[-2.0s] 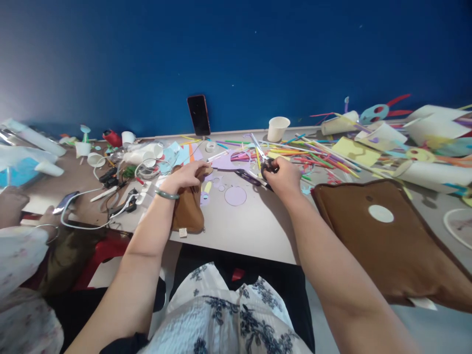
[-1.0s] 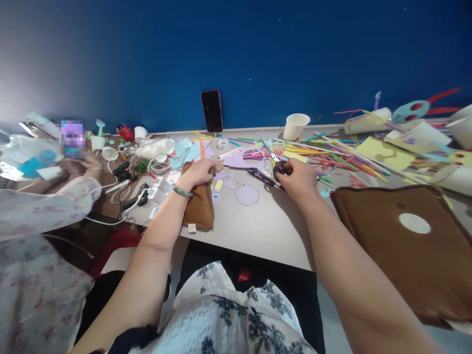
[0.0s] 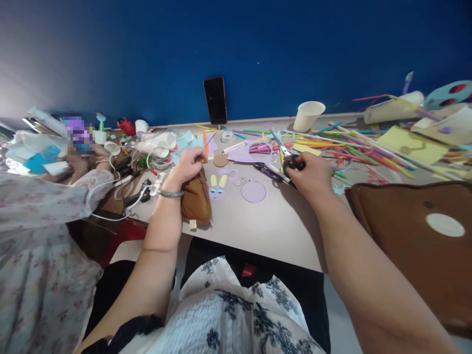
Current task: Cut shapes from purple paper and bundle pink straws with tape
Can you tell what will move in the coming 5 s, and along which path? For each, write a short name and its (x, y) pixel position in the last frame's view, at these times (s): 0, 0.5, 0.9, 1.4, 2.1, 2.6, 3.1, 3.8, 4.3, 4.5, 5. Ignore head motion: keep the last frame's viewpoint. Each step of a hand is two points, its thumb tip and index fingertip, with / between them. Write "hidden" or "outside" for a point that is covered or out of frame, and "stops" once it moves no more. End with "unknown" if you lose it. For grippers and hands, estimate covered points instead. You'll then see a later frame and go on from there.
black-handled scissors: (288, 157) (291, 155) (361, 145) (260, 173) (284, 162) (308, 145) (300, 153) (271, 166) stops
purple paper sheet: (245, 154) (245, 154) (245, 154) (245, 154) (249, 151) (249, 139) (267, 160) (246, 145) (249, 148) (251, 149) (254, 151)
left hand: (196, 166)/(205, 164) (219, 175)/(226, 177) (238, 178)/(238, 179) (241, 175)/(241, 176) (238, 159)/(241, 163) (247, 147)/(240, 150) (271, 168)/(266, 172) (245, 144)/(239, 159) (249, 147)/(244, 159) (251, 149)/(247, 160) (255, 153)/(250, 164)
right hand: (286, 166)/(294, 166) (288, 165)/(298, 164) (336, 141)/(348, 147) (267, 182)/(270, 180) (281, 172)/(291, 171) (279, 158)/(291, 160) (272, 164)/(287, 164) (257, 177)/(275, 181) (255, 177)/(271, 182) (255, 176)/(269, 183) (258, 174)/(272, 182)

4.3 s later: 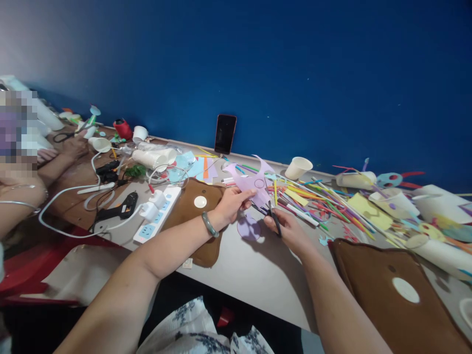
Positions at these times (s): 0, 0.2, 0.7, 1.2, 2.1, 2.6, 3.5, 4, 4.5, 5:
right hand: (259, 217)/(272, 225) (260, 216)/(270, 225) (263, 215)/(272, 224) (264, 214)/(271, 225) (265, 215)/(273, 224) (265, 216)/(274, 225) (270, 217)/(274, 225) stops

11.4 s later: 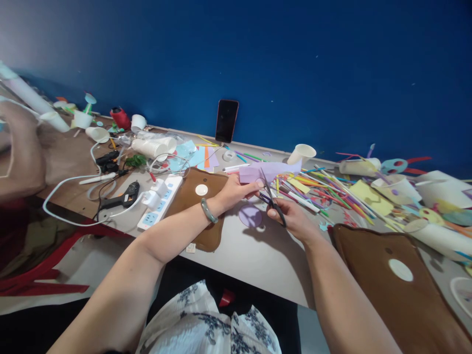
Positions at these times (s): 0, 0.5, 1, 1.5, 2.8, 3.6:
purple paper sheet: (268, 172) (270, 173) (271, 174) (273, 174) (274, 180) (276, 181)

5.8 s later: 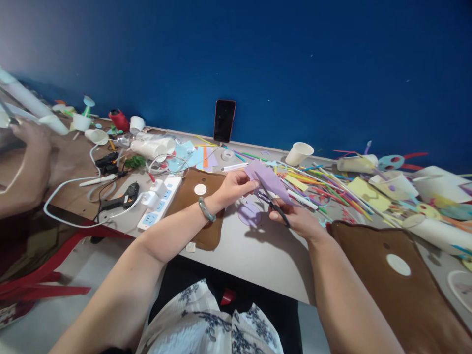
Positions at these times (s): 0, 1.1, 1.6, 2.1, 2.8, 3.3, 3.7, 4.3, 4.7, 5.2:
black-handled scissors: hidden hidden (277, 207) (273, 203) (263, 205) (269, 202) stops
purple paper sheet: (269, 180) (270, 184) (271, 184) (269, 184) (253, 168) (254, 171) (257, 176) (268, 182) stops
left hand: (264, 182)/(249, 191) (265, 186)/(255, 190) (265, 187)/(252, 193) (267, 184)/(252, 192) (249, 171)/(244, 177) (247, 173)/(241, 179) (253, 175)/(247, 184) (261, 185)/(254, 192) stops

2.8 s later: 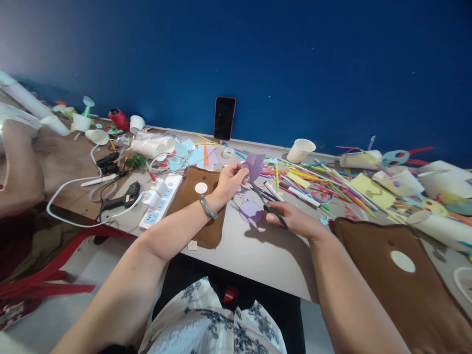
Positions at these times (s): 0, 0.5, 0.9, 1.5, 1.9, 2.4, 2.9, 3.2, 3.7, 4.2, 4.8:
purple paper sheet: (254, 165) (255, 169) (259, 173) (269, 179) stops
left hand: (250, 169)/(245, 175) (248, 170)/(242, 177) (255, 173)/(248, 181) (262, 183)/(256, 190) stops
right hand: (262, 215)/(270, 220) (263, 213)/(277, 216) (265, 213)/(273, 216) (264, 210)/(270, 212) (264, 208)/(272, 212) (263, 210)/(273, 213) (264, 210)/(273, 212) (265, 211)/(274, 213) (266, 212)/(277, 213) stops

